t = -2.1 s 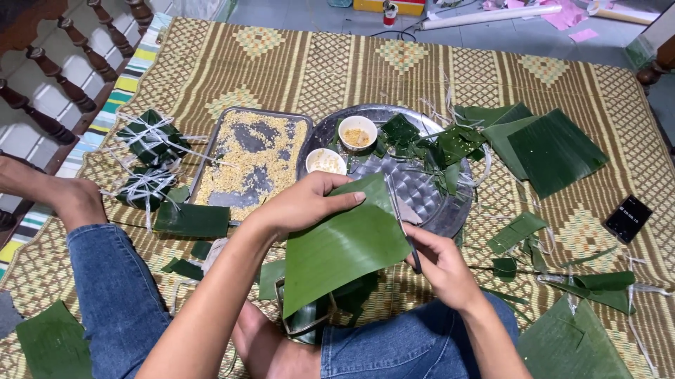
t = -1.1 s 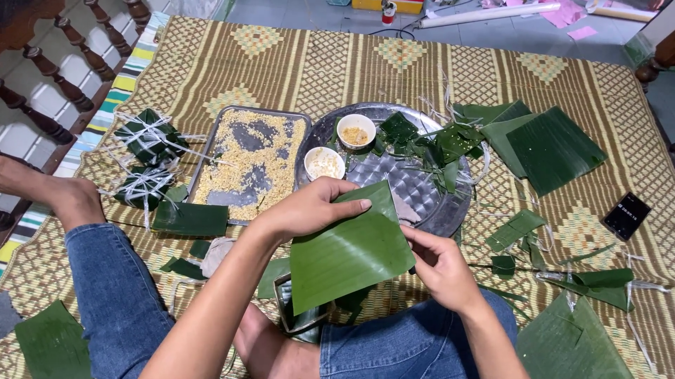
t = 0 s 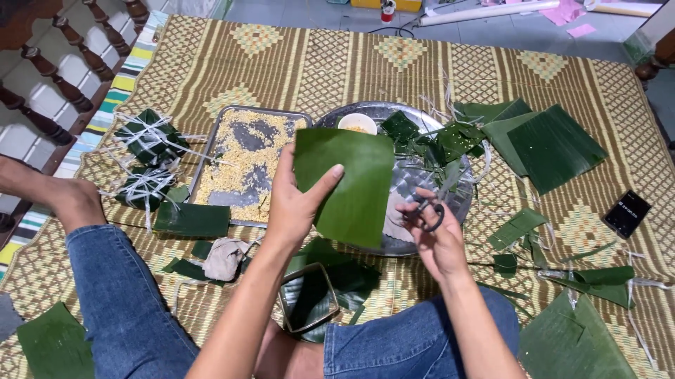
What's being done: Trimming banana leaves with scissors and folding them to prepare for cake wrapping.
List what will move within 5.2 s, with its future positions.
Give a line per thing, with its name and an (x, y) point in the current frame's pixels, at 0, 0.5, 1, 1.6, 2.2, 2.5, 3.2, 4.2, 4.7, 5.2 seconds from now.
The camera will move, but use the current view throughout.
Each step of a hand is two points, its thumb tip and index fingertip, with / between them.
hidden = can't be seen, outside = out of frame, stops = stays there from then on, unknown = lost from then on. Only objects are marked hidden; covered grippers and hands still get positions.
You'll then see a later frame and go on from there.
green banana leaf piece: (348, 184) (339, 197) (335, 184) (331, 204) (323, 183) (320, 171) (326, 178) (324, 177) (327, 182) (333, 186)
black-handled scissors: (430, 206) (412, 174) (365, 229) (417, 179) (413, 219) (379, 233) (367, 220) (367, 216) (370, 216) (376, 213)
left hand: (344, 172)/(319, 144) (331, 191)/(308, 172) (331, 203)/(327, 184) (334, 240)/(339, 208) (335, 193)/(341, 191) (343, 183)/(345, 173) (350, 189)/(345, 180) (352, 187)/(349, 178) (351, 194)/(350, 186) (353, 202)/(351, 194)
right hand: (427, 205)/(420, 189) (374, 193)/(391, 166) (348, 228)/(351, 208) (381, 212)/(394, 178) (395, 220)/(404, 198) (368, 238)/(361, 218) (355, 233)/(352, 220) (355, 235)/(354, 221) (357, 235)/(356, 223) (365, 231)/(364, 221)

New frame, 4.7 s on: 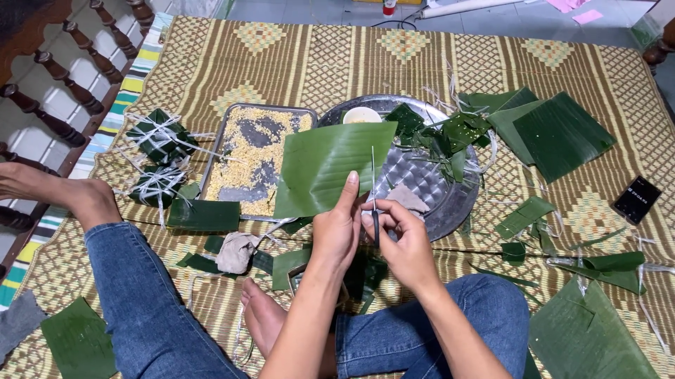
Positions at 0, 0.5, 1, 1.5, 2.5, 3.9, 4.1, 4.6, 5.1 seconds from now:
green banana leaf piece: (332, 168) (338, 174) (342, 178) (344, 181) (380, 166) (338, 230) (339, 237) (363, 233) (374, 202)
black-handled scissors: (374, 200) (380, 198) (382, 194) (388, 191) (451, 169) (440, 206) stops
small pinkish-grey wiping cloth: (407, 200) (407, 200) (407, 200) (407, 200) (407, 200) (383, 104) (392, 72) outside (369, 128)
left hand: (355, 180)/(354, 172) (358, 188)/(356, 181) (364, 192)/(358, 176) (367, 197)/(361, 182) (408, 173)/(394, 161) (325, 248)/(310, 228) (321, 259)/(311, 232) (345, 244)/(340, 222) (356, 231)/(343, 216)
right hand: (362, 220)/(361, 208) (370, 216)/(369, 207) (375, 212)/(373, 203) (380, 207)/(379, 198) (440, 180)/(440, 180) (394, 216)/(393, 200) (419, 181)/(418, 176) (414, 179)/(410, 164) (364, 228)/(356, 212)

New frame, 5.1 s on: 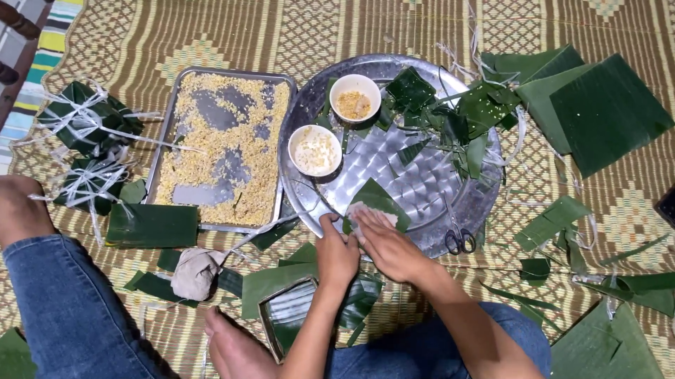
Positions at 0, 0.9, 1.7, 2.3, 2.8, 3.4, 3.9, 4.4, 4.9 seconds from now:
green banana leaf piece: (373, 205) (361, 216) (379, 209) (368, 209) (369, 212) (376, 209) stops
small pinkish-grey wiping cloth: (371, 218) (368, 210) (371, 216) (377, 190) (372, 180) (376, 199) (382, 196) (380, 201) (383, 201)
left hand: (353, 238)/(338, 220) (348, 231)/(334, 213) (385, 274)/(376, 244) (388, 276)/(379, 234) (385, 279)/(380, 238) (383, 281)/(375, 245) (388, 276)/(378, 239) stops
right hand: (362, 239)/(353, 218) (373, 222)/(368, 197) (377, 235)/(366, 221) (396, 202)/(381, 186) (369, 200)/(375, 173) (361, 225)/(373, 199) (365, 208)/(376, 189) (362, 214)/(372, 199) (366, 216)/(377, 199)

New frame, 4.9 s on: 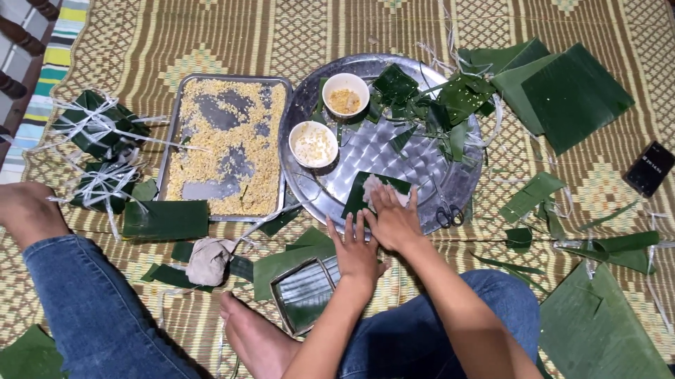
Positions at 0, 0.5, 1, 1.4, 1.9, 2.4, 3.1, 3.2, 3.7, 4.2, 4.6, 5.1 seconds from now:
green banana leaf piece: (374, 199) (376, 200) (376, 202) (380, 206) (381, 207) (392, 194) (375, 186) (376, 187) (373, 196) stops
small pinkish-grey wiping cloth: (381, 191) (382, 192) (403, 166) (425, 199) (428, 190) (438, 182) (375, 201) (377, 198) (394, 160) (372, 177) (392, 159) (390, 187)
left hand: (388, 264)/(374, 230) (388, 266)/(374, 233) (387, 260)/(383, 224) (376, 229)/(361, 206) (377, 225)/(350, 191) (377, 200)/(377, 193) (385, 255)/(368, 231) (386, 257)/(370, 228) (391, 265)/(373, 229) (392, 270)/(372, 233) stops
right hand: (364, 208)/(374, 191) (366, 209)/(373, 193) (412, 181)/(404, 165) (432, 206)/(425, 189) (434, 195)/(430, 178) (453, 189)/(454, 173) (373, 231)/(360, 216) (367, 227)/(367, 208) (401, 180)/(392, 156) (361, 203)/(359, 180) (413, 181)/(398, 159) (369, 209)/(370, 187)

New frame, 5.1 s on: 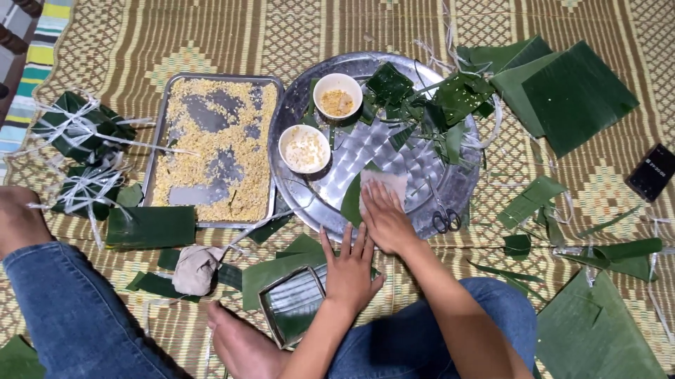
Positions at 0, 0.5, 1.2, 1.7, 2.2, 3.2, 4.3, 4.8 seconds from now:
green banana leaf piece: (367, 196) (369, 197) (370, 217) (360, 198) (370, 211) (374, 204) (368, 210) (366, 211)
small pinkish-grey wiping cloth: (384, 187) (386, 213) (423, 176) (442, 167) (404, 186) (370, 203) hidden (384, 174)
left hand: (382, 277)/(370, 234) (380, 278)/(369, 239) (365, 256)/(371, 240) (338, 233)/(334, 229) (363, 252)/(351, 242) (372, 280)/(362, 240) (380, 282)/(363, 239) (377, 283)/(364, 240)
right hand: (362, 210)/(364, 188) (370, 242)/(367, 222) (435, 193)/(428, 168) (459, 179)/(463, 153) (424, 201)/(407, 180) (352, 225)/(345, 205) (381, 190)/(364, 173) (380, 200)/(370, 175)

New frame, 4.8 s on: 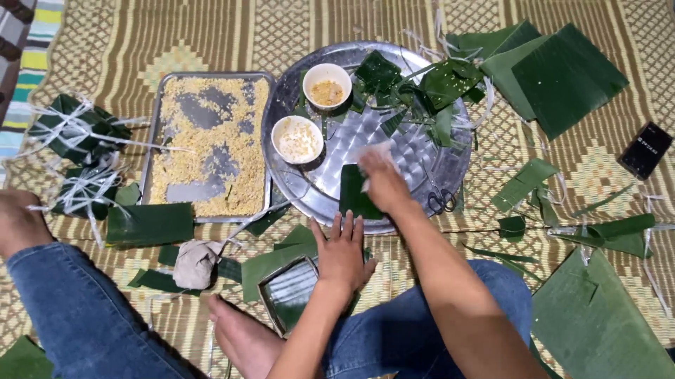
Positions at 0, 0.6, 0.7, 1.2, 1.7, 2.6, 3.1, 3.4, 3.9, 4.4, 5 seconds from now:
green banana leaf piece: (360, 193) (366, 192) (366, 191) (373, 164) (370, 197) (300, 153) (288, 224) (286, 257) (288, 270) stops
small pinkish-grey wiping cloth: (378, 158) (418, 158) (409, 160) (439, 153) (430, 157) (404, 165) (364, 193) stops
left hand: (372, 262)/(358, 221) (371, 215)/(340, 169) (366, 214)/(335, 167) (360, 191)/(369, 173) (359, 202)/(338, 165) (286, 174)/(293, 157) (279, 241)/(273, 223) (287, 269)/(260, 246) (262, 269)/(263, 251) (263, 267)/(261, 259) (260, 257)/(261, 250)
right hand: (374, 182)/(363, 159) (430, 157)/(430, 132) (420, 159)/(420, 134) (456, 150)/(461, 125) (443, 153)/(445, 131) (421, 174)/(407, 156) (360, 213)/(348, 202) (319, 270)/(316, 257) (325, 301)/(306, 257) (330, 292)/(319, 282) (320, 290)/(305, 281)

